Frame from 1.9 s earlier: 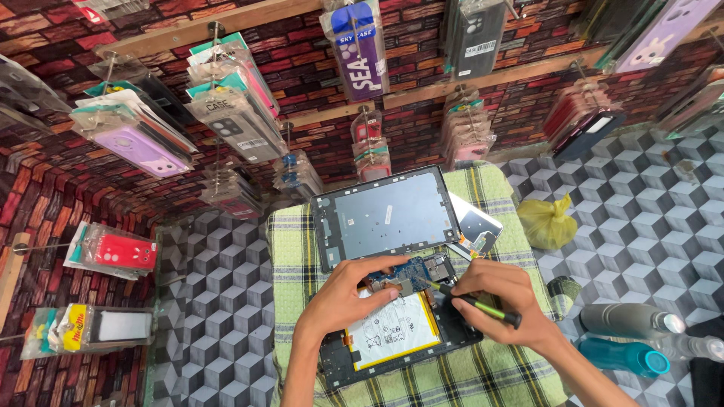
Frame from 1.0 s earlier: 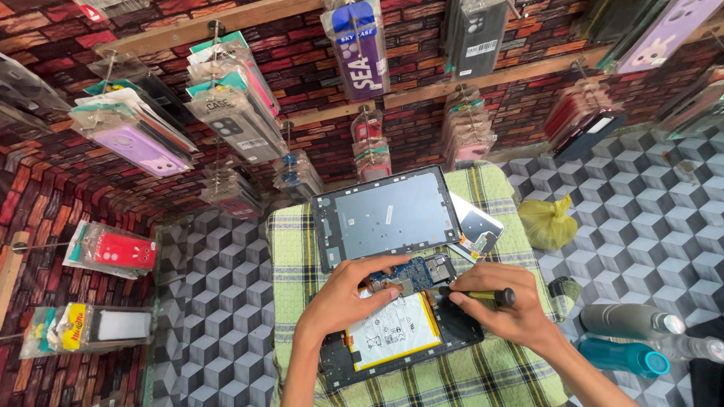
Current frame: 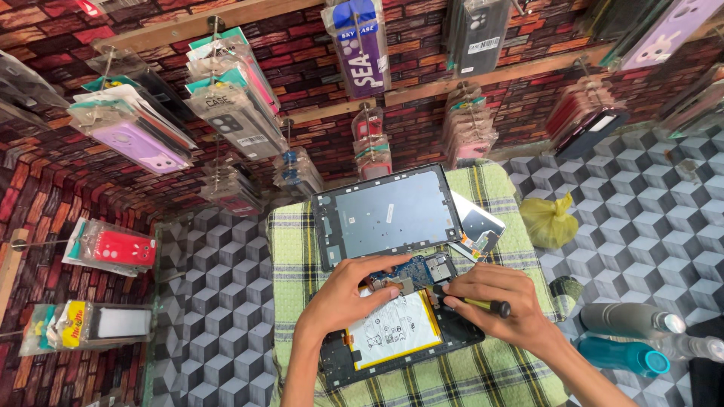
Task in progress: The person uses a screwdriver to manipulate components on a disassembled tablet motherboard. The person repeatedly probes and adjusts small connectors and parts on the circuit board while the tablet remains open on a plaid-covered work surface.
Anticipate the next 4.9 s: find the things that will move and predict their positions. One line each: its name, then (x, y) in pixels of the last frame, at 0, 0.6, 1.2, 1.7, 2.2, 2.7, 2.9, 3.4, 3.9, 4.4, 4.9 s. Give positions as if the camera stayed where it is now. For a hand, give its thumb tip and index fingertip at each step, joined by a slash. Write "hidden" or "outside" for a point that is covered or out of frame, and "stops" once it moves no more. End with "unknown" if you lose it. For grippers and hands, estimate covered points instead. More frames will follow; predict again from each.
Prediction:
right hand: (448, 301)/(450, 290) (449, 301)/(451, 292) (448, 302)/(448, 289) (448, 301)/(449, 290) (451, 302)/(451, 293) (449, 305)/(451, 296) (448, 307)/(448, 297) (450, 305)/(449, 294) (449, 303)/(445, 289) (446, 305)/(442, 289) (442, 313)/(433, 297)

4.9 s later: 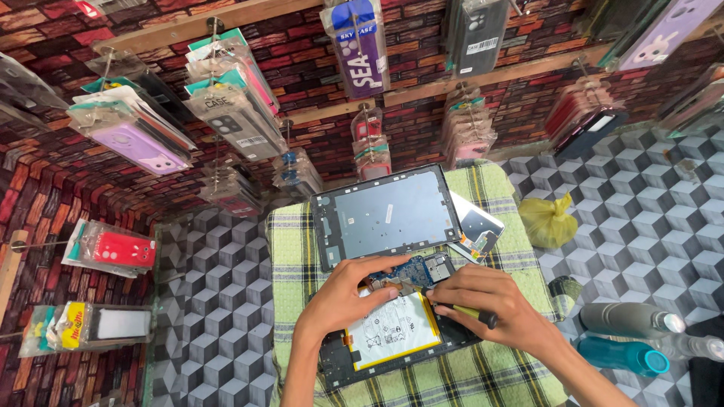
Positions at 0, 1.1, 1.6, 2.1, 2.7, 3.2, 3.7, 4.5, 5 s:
right hand: (440, 313)/(431, 297) (441, 309)/(429, 290) (447, 303)/(440, 286) (448, 302)/(439, 284) (447, 301)/(440, 284) (447, 301)/(440, 285) (447, 301)/(440, 284) (451, 297)/(447, 283) (454, 296)/(451, 283)

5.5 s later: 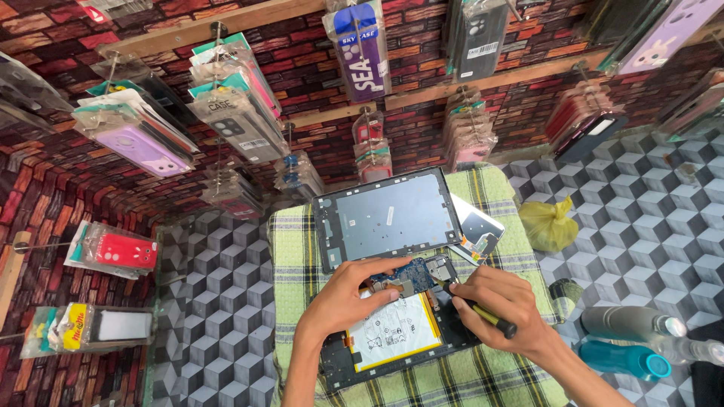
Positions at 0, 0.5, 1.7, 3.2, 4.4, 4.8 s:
green and black screwdriver: (478, 310) (481, 312) (481, 318) (463, 318) (455, 321) (457, 322)
right hand: (456, 298)/(456, 288) (460, 302)/(461, 294) (460, 309)/(462, 304) (441, 309)/(440, 300) (433, 318)/(427, 300) (434, 318)/(430, 303)

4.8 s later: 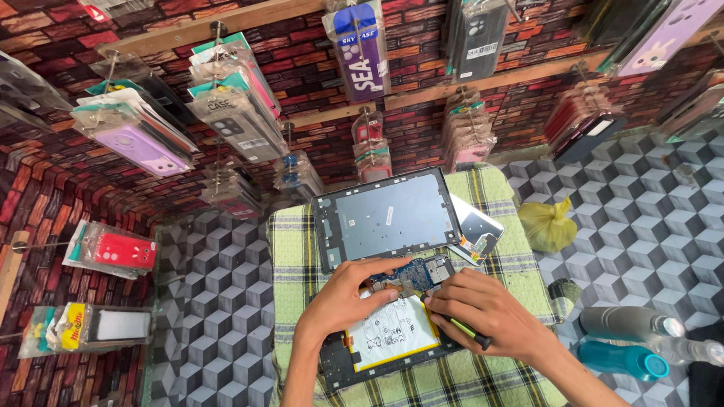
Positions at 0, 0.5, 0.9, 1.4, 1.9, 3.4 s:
green and black screwdriver: (457, 322) (465, 321) (466, 321) (464, 318) (460, 317) (477, 312)
left hand: (396, 296)/(409, 259) (396, 296)/(409, 259) (396, 296)/(408, 259) (396, 296)/(409, 259) (394, 289)/(409, 260) (399, 278)/(409, 249)
right hand: (434, 318)/(430, 303) (442, 314)/(440, 302) (443, 311)/(442, 301) (441, 309)/(439, 298) (438, 313)/(435, 300) (449, 295)/(451, 285)

